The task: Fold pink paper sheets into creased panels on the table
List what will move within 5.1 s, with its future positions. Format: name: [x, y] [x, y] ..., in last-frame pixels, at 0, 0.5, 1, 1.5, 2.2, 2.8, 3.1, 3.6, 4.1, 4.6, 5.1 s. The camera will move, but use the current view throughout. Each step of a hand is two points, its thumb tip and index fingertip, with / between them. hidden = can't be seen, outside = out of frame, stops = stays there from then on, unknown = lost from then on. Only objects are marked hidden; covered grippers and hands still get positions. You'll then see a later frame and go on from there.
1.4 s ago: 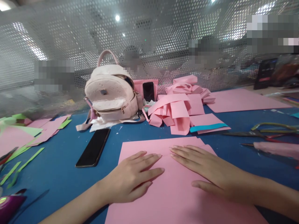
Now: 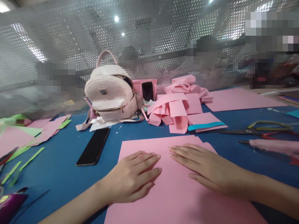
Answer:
left hand: [151, 181]/[161, 171] [151, 179]/[162, 168] [152, 180]/[163, 171] [150, 177]/[163, 170] [149, 176]/[165, 172] [145, 171]/[160, 162] [148, 175]/[161, 167] [150, 175]/[161, 167] [152, 177]/[163, 168] stops
right hand: [188, 174]/[171, 156] [188, 173]/[171, 155] [188, 173]/[171, 156] [191, 166]/[171, 156] [196, 166]/[171, 156] [187, 171]/[170, 155] [188, 166]/[170, 156] [190, 166]/[170, 157] [190, 183]/[172, 158] [190, 185]/[172, 159] [190, 172]/[172, 156]

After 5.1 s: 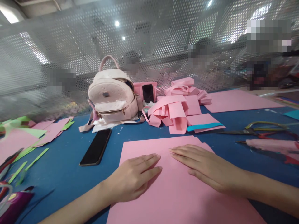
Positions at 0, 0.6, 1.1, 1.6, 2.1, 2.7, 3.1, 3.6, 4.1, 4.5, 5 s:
right hand: [188, 171]/[171, 156] [187, 172]/[171, 156] [187, 172]/[171, 155] [186, 172]/[170, 156] [187, 173]/[171, 155] [188, 173]/[171, 156] [187, 172]/[171, 156] [186, 169]/[170, 154] [186, 159]/[172, 151] [187, 155]/[172, 149] [188, 156]/[172, 150]

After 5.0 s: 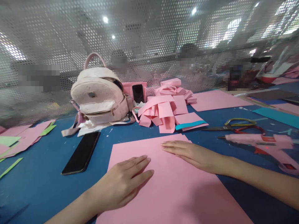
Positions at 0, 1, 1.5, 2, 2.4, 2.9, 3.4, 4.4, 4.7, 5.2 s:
folded pink paper panel: [156, 156] [156, 156] [156, 156] [156, 156] [156, 156] [154, 156] [163, 159] [167, 165] [165, 163] [167, 171]
left hand: [139, 180]/[153, 171] [122, 181]/[131, 163] [125, 181]/[136, 163] [127, 183]/[137, 166] [125, 183]/[136, 162] [112, 174]/[118, 173] [124, 167]/[115, 172] [136, 146]/[136, 152] [136, 139]/[137, 148] [143, 147]/[139, 159]

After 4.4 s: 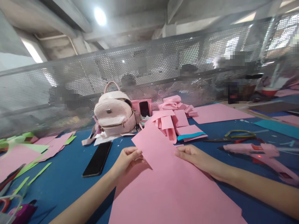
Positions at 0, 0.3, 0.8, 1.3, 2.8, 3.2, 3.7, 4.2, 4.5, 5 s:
folded pink paper panel: [169, 171] [168, 170] [169, 177] [167, 175] [174, 193] [177, 207] [177, 198] [169, 183] [166, 180] [160, 172]
left hand: [143, 150]/[143, 157] [143, 146]/[143, 154] [148, 152]/[145, 164] [150, 160]/[149, 173] [152, 164]/[150, 172] [154, 172]/[150, 177] [145, 162]/[143, 166] [149, 167]/[147, 176] [146, 163]/[143, 173] [140, 159]/[139, 163]
right hand: [173, 153]/[170, 160] [170, 155]/[179, 164] [169, 159]/[178, 164] [167, 156]/[177, 161] [165, 149]/[171, 153] [167, 148]/[175, 155] [164, 158]/[176, 168] [165, 157]/[180, 164] [164, 159]/[179, 166] [163, 160]/[181, 165]

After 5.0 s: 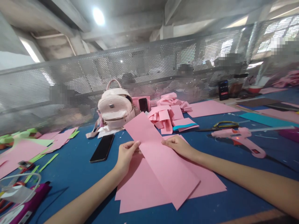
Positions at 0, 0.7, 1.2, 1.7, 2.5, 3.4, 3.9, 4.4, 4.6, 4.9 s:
folded pink paper panel: [158, 153] [151, 144] [148, 142] [145, 138] [139, 135] [145, 140] [157, 138] [156, 139] [153, 137] [158, 145]
left hand: [142, 141]/[141, 146] [135, 137]/[133, 143] [133, 137]/[131, 142] [131, 136]/[129, 139] [122, 132]/[123, 131] [127, 136]/[128, 138] [128, 132]/[128, 133] [132, 135]/[130, 131] [129, 134]/[128, 132] [132, 144]/[130, 133]
right hand: [161, 141]/[175, 146] [161, 141]/[169, 147] [162, 139]/[168, 144] [163, 137]/[171, 143] [165, 133]/[174, 144] [161, 161]/[149, 151] [173, 129]/[167, 126] [173, 126]/[168, 130] [174, 123]/[171, 125] [179, 127]/[177, 127]

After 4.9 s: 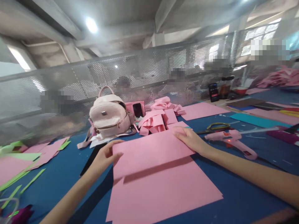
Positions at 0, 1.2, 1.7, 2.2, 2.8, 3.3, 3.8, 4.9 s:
folded pink paper panel: [152, 153] hidden hidden [161, 159] [168, 168] [174, 175] [179, 179] [160, 165]

